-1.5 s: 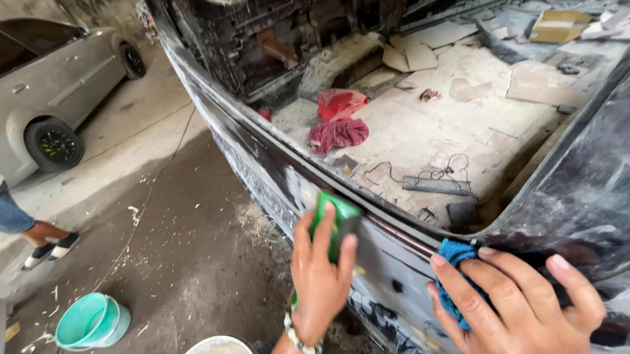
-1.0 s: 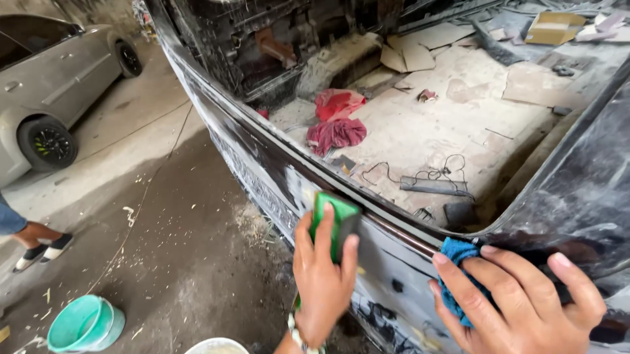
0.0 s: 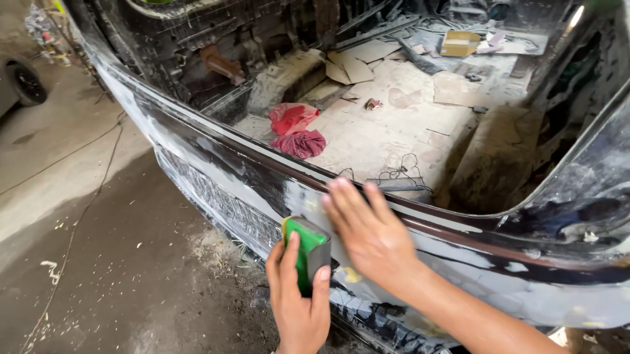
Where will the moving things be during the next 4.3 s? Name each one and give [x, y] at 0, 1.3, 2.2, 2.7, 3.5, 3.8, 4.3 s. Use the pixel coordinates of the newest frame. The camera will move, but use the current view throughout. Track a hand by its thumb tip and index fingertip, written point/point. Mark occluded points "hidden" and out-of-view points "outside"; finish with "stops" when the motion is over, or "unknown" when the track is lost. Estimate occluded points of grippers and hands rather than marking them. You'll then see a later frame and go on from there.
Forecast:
green sanding block: [307, 256] [357, 227] [358, 223] [358, 223] [311, 242] [335, 237] [372, 215]
blue cloth: hidden [522, 263] [513, 258] [510, 262] [438, 268] [417, 270] [466, 246]
left hand: [322, 268]/[293, 236] [387, 228]/[362, 198] [388, 227]/[362, 199] [387, 224]/[362, 195] [338, 251]/[304, 217] [362, 246]/[331, 208] [398, 220]/[370, 186]
right hand: [345, 231]/[330, 192] [499, 244]/[488, 219] [490, 239]/[479, 218] [492, 240]/[480, 219] [310, 251]/[303, 238] [406, 258]/[385, 237] [472, 236]/[453, 219]

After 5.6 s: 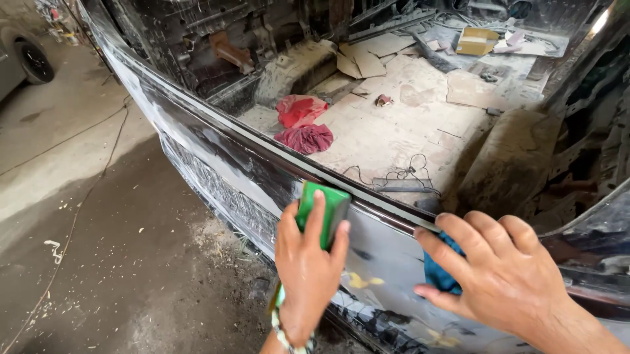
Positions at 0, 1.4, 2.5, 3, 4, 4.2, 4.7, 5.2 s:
green sanding block: [319, 222] [347, 230] [231, 216] [287, 200] [322, 212] [307, 199] [275, 184] [278, 181]
blue cloth: [444, 264] [456, 253] hidden [389, 250] [401, 249] stops
left hand: [352, 232]/[327, 197] [366, 234]/[342, 201] [253, 227]/[225, 194] [314, 209]/[292, 179] [340, 214]/[317, 185] [334, 207]/[312, 180] [297, 182]/[273, 161] [306, 189]/[284, 164]
right hand: [418, 278]/[432, 230] [453, 251]/[441, 231] [285, 230]/[278, 217] [388, 246]/[381, 226] [397, 252]/[389, 226] [397, 250]/[389, 225] [398, 248]/[390, 225] [400, 245]/[392, 225]

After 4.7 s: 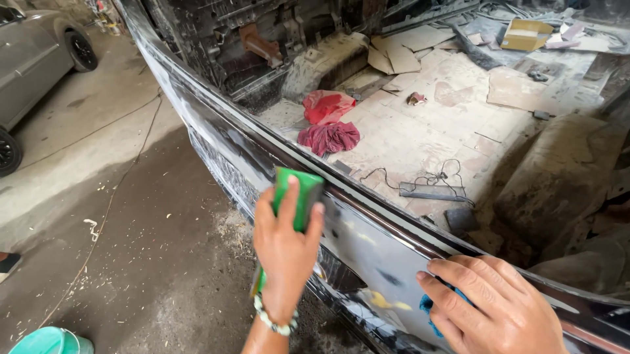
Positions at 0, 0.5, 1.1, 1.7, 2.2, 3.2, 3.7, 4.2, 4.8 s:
green sanding block: [292, 207] [296, 205] [277, 197] [324, 246] [275, 260] [422, 302] [492, 317] outside outside
blue cloth: [441, 307] [442, 304] [440, 307] [425, 287] [488, 315] outside outside outside outside
left hand: [318, 207]/[292, 181] [328, 216]/[305, 185] [304, 202]/[280, 176] [341, 254]/[320, 217] [297, 271]/[271, 235] [451, 317]/[424, 266] [545, 339]/[507, 286] outside/[574, 323] outside/[588, 322]
right hand: [434, 305]/[428, 278] [437, 301]/[430, 277] [436, 305]/[428, 278] [423, 279]/[413, 259] [308, 200]/[287, 163] outside outside outside outside

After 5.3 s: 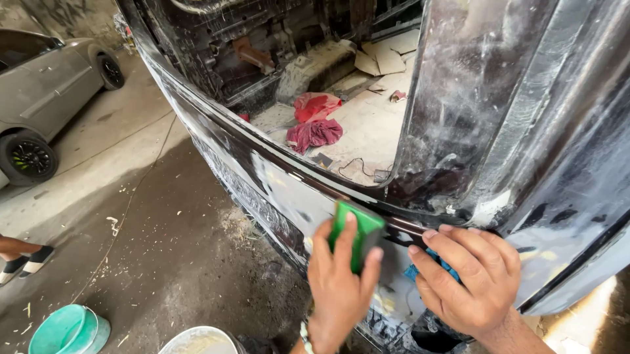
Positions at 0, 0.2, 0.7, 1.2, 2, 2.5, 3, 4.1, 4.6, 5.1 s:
green sanding block: [352, 242] [346, 245] [238, 241] [219, 242] [286, 220] [300, 237] [252, 207] [211, 225] [197, 229] [198, 217]
blue cloth: [432, 265] [424, 260] [310, 199] [320, 212] [340, 238] [336, 238] [341, 229] [317, 223] [251, 177] [276, 211]
left hand: [373, 247]/[343, 213] [357, 240]/[328, 206] [254, 246]/[235, 215] [233, 250]/[213, 217] [310, 231]/[284, 196] [313, 238]/[287, 205] [276, 218]/[253, 190] [223, 235]/[204, 207] [212, 237]/[192, 212] [212, 224]/[191, 200]
right hand: [417, 258]/[413, 251] [414, 253]/[406, 242] [292, 228]/[276, 194] [282, 234]/[267, 216] [351, 229]/[333, 222] [348, 231]/[330, 222] [339, 230]/[324, 210] [305, 245]/[277, 208] [246, 208]/[225, 178] [252, 226]/[242, 212]

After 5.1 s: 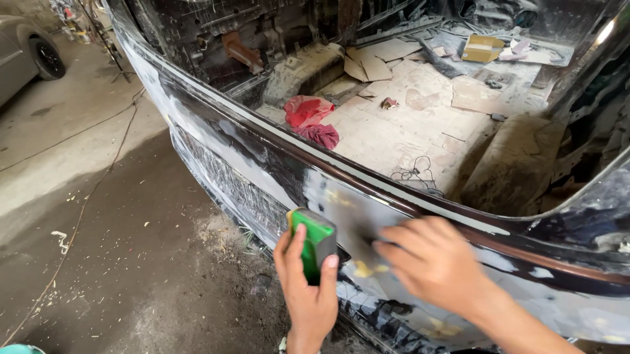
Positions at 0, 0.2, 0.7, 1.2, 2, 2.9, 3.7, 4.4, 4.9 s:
green sanding block: [311, 249] [353, 241] [354, 215] [353, 210] [320, 204] [273, 254] [456, 286] [576, 300] [584, 287]
blue cloth: [449, 248] [491, 275] [485, 268] [481, 269] [471, 270] [281, 137] outside outside outside
left hand: [330, 258]/[300, 227] [372, 250]/[344, 217] [377, 218]/[350, 190] [380, 218]/[349, 191] [339, 203]/[309, 181] [285, 259]/[265, 234] [474, 300]/[446, 258] [590, 304]/[583, 268] [608, 294]/[583, 268]
right hand: [393, 262]/[385, 246] [482, 261]/[471, 248] [479, 266]/[474, 246] [471, 265]/[468, 245] [467, 256]/[457, 240] [268, 169]/[261, 142] [607, 283]/[605, 245] outside outside

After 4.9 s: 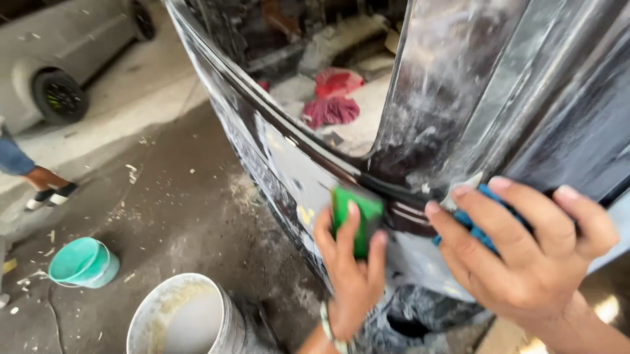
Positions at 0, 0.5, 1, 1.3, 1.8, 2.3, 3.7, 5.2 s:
green sanding block: [354, 226] [368, 223] [386, 243] [388, 246] [385, 252] [372, 227] [373, 230] [364, 214]
blue cloth: [474, 222] [500, 228] [506, 236] [506, 237] [507, 236] [508, 229] [504, 229] [496, 228]
left hand: [379, 237]/[354, 209] [398, 241]/[371, 216] [406, 248]/[380, 223] [407, 251]/[381, 223] [401, 247]/[376, 220] [397, 240]/[371, 215] [400, 245]/[377, 219] [391, 232]/[364, 206]
right hand: [447, 228]/[440, 212] [473, 241]/[462, 224] [477, 247]/[468, 227] [478, 246]/[469, 225] [479, 241]/[470, 226] [482, 244]/[473, 226] [478, 240]/[470, 223] [470, 243]/[460, 227]

